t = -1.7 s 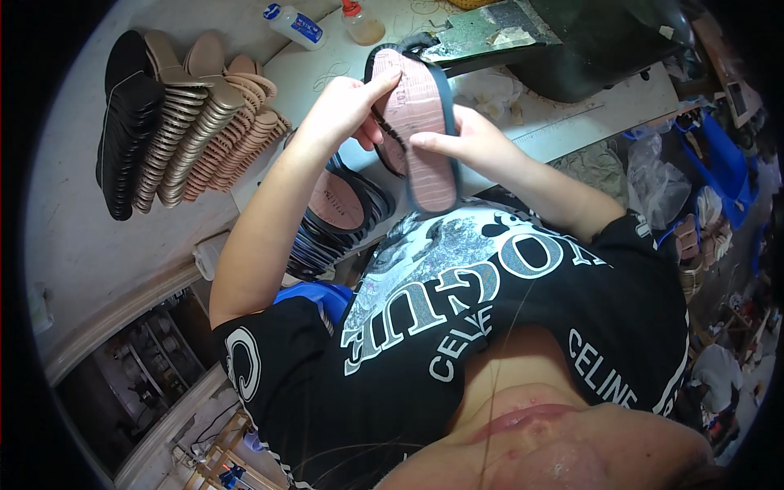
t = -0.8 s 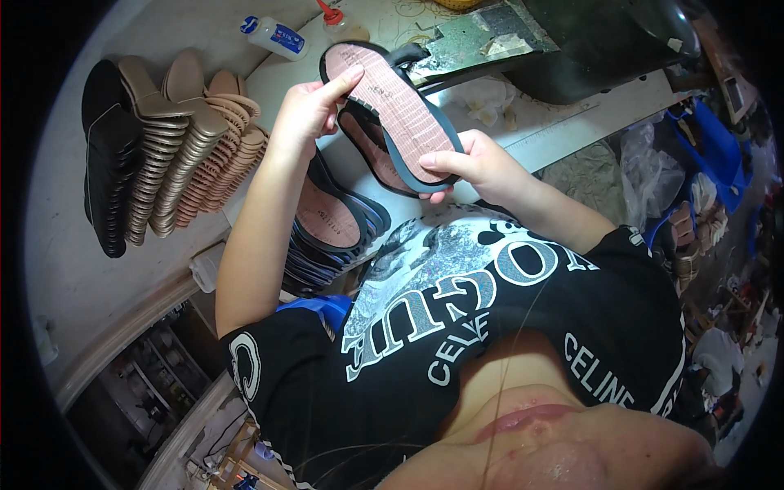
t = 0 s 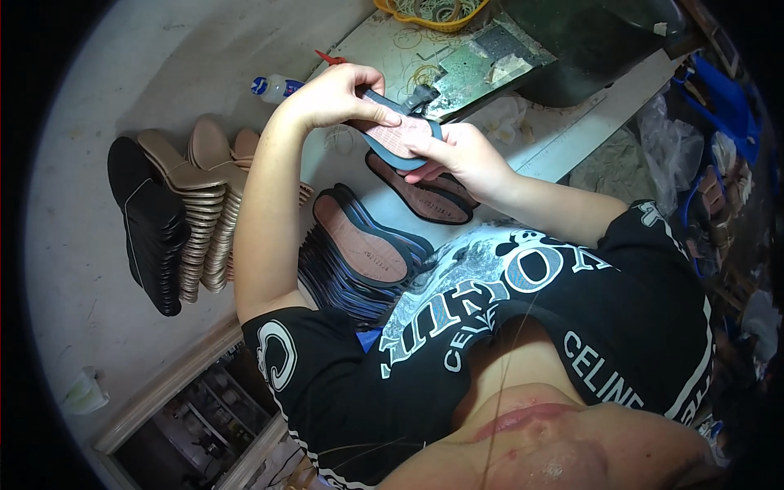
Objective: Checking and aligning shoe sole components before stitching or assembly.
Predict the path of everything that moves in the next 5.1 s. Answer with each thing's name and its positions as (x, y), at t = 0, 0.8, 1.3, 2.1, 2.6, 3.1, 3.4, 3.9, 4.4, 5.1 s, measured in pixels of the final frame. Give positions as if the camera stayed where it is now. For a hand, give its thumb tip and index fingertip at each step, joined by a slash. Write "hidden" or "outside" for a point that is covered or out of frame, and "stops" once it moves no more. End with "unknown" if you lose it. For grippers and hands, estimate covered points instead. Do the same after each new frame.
pink insole with black edging: (392, 130) (352, 149) (381, 193) (427, 139) (408, 179) (417, 190) stops
pink insole with black edging: (359, 239) (359, 239) (359, 239) (359, 239) (357, 239) (342, 242) (345, 259) (391, 223) (384, 187) (406, 144)
left hand: (392, 122)/(369, 104) (381, 128)/(373, 136) (390, 131)/(387, 153) (373, 97)/(366, 134) (370, 236)/(324, 237) (371, 247)/(303, 256) (332, 241)/(323, 213) (397, 191)/(394, 174) (356, 118)/(355, 114) (379, 78)/(376, 98)
right hand: (412, 132)/(400, 150) (407, 119)/(396, 140) (402, 122)/(402, 140) (450, 150)/(445, 158) (432, 207)/(423, 182) (417, 246)/(407, 221) (419, 251)/(401, 239) (420, 205)/(435, 213) (444, 209)/(429, 202) (450, 176)/(440, 186)

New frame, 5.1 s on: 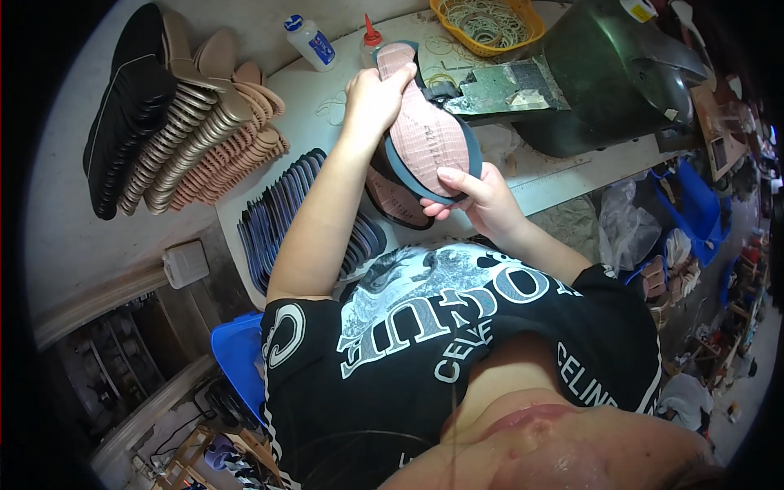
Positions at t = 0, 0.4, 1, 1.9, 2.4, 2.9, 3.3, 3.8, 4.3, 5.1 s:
pink insole with black edging: (423, 127) (408, 125) (379, 124) (433, 174) (430, 149) (416, 113) (405, 108) (378, 127) (387, 187) (420, 133)
left hand: (410, 67)/(393, 85) (416, 110)/(420, 76) (404, 110)/(395, 94) (432, 137)/(399, 159) (416, 112)/(384, 136) (394, 73)/(363, 75) (407, 108)/(393, 82) (405, 117)/(389, 113) (415, 119)/(394, 140) (399, 80)/(373, 112)
right hand: (444, 175)/(428, 182) (434, 138)/(415, 149) (436, 117)/(413, 123) (446, 145)/(437, 145) (460, 206)/(449, 210) (439, 148)/(423, 151) (430, 122)/(411, 122) (430, 109)/(413, 119) (428, 107)/(416, 122) (434, 138)/(424, 151)

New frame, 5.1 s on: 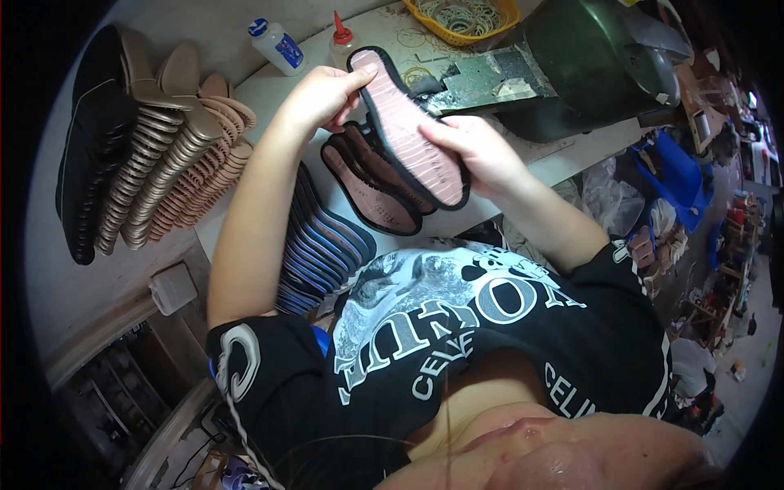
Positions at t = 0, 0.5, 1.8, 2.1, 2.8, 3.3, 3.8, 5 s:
pink insole with black edging: (407, 130) (360, 207) (359, 186) stops
pink insole with black edging: hidden hidden (330, 212) (326, 211) (375, 213) (384, 151) (398, 136) (385, 116)
left hand: (380, 75)/(354, 111) (350, 131)/(383, 143) (309, 212)/(298, 195) (308, 210)/(296, 196) (354, 211)/(357, 176) (400, 166)/(367, 144) (391, 92)/(368, 87) (396, 102)/(382, 85)
right hand: (423, 135)/(412, 149) (373, 184)/(377, 202) (331, 228)/(345, 226) (346, 229)/(349, 216) (389, 268)/(390, 261) (407, 187)/(407, 187) (426, 182)/(412, 172) (417, 120)/(396, 134)

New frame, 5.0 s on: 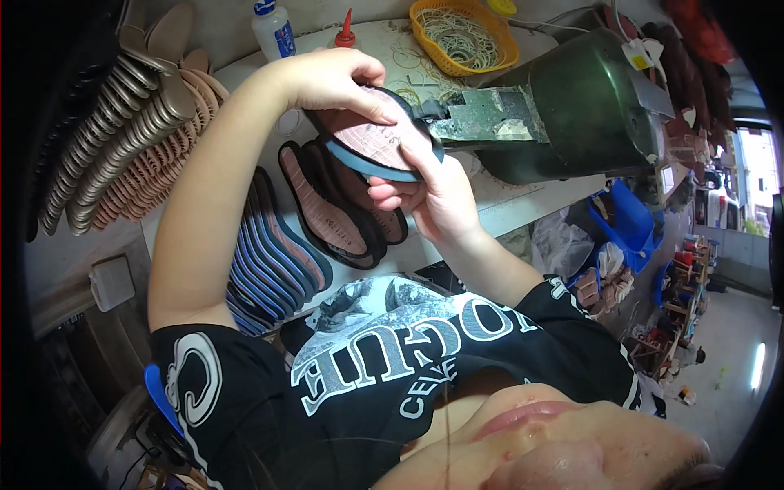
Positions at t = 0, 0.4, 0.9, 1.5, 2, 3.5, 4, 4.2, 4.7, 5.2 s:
pink insole with black edging: (371, 132) (351, 138) (344, 192) (406, 188) (402, 162) (327, 187) (421, 214) (386, 217) (419, 178) (354, 184)
left hand: (386, 120)/(372, 98) (378, 121)/(351, 117) (382, 131)/(349, 147) (402, 152)/(366, 174) (388, 105)/(351, 135) (383, 135)/(359, 140) (409, 150)/(373, 184) (396, 132)/(366, 162) (403, 105)/(363, 142) (358, 100)/(369, 108)
right hand: (410, 143)/(381, 155) (423, 128)/(387, 129) (420, 123)/(393, 127) (419, 179)/(406, 183) (424, 236)/(407, 240) (423, 123)/(392, 134) (437, 136)/(411, 151) (429, 135)/(402, 148) (451, 208)/(432, 212) (373, 258)/(399, 258)

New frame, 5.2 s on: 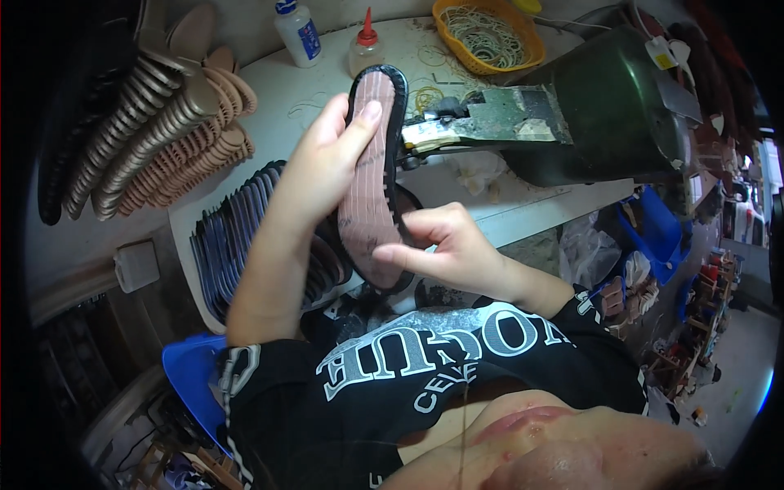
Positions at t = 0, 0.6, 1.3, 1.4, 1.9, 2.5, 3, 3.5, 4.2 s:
pink insole with black edging: (372, 181) (407, 245) (378, 233) (377, 232) (378, 232) (379, 233) (383, 216) (384, 208) (395, 204)
left hand: (376, 100)/(389, 108) (415, 159)/(437, 181) (374, 187)/(370, 172) (379, 195)/(368, 179) (383, 200)/(368, 182) (388, 204)/(374, 184) (399, 210)/(388, 188) (406, 211)/(399, 194) (405, 206)/(398, 181)
right hand: (389, 254)/(416, 256) (423, 246)/(412, 263) (407, 248)/(407, 228) (407, 242)/(407, 226) (401, 228)/(413, 224) (402, 233)/(420, 231) (414, 219)/(420, 222) (414, 208)/(418, 216) (424, 196)/(429, 205)

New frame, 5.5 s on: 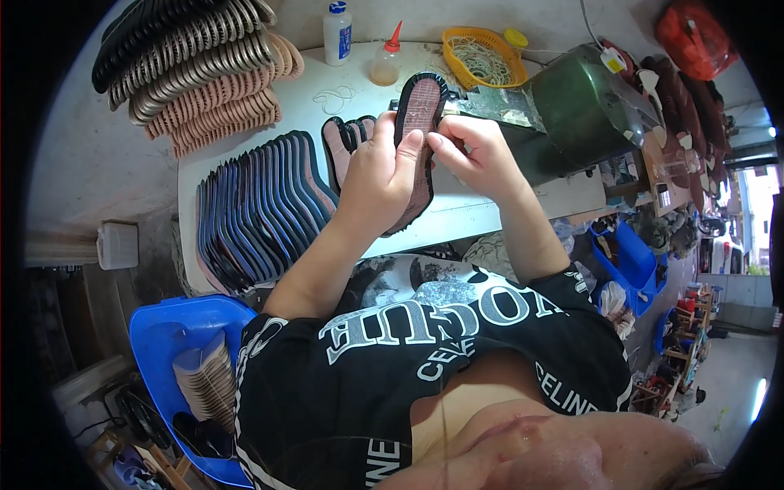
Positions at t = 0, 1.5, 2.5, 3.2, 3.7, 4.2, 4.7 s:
pink insole with black edging: (414, 152) (437, 167) (359, 174) (334, 159) stops
pink insole with dark blue edging: hidden hidden (329, 203) (320, 192) (320, 179) (378, 168) (380, 134)
left hand: (420, 135)/(409, 122) (423, 111)/(406, 125) (314, 166)/(300, 157) (313, 215)/(310, 206) (307, 154)/(302, 147) (384, 148)/(377, 135) (389, 103)/(376, 87)
right hand: (433, 142)/(449, 150) (460, 205)/(433, 206) (377, 198)/(378, 189) (333, 214)/(336, 196) (363, 217)/(373, 207) (386, 181)/(379, 197) (405, 197)/(386, 188)

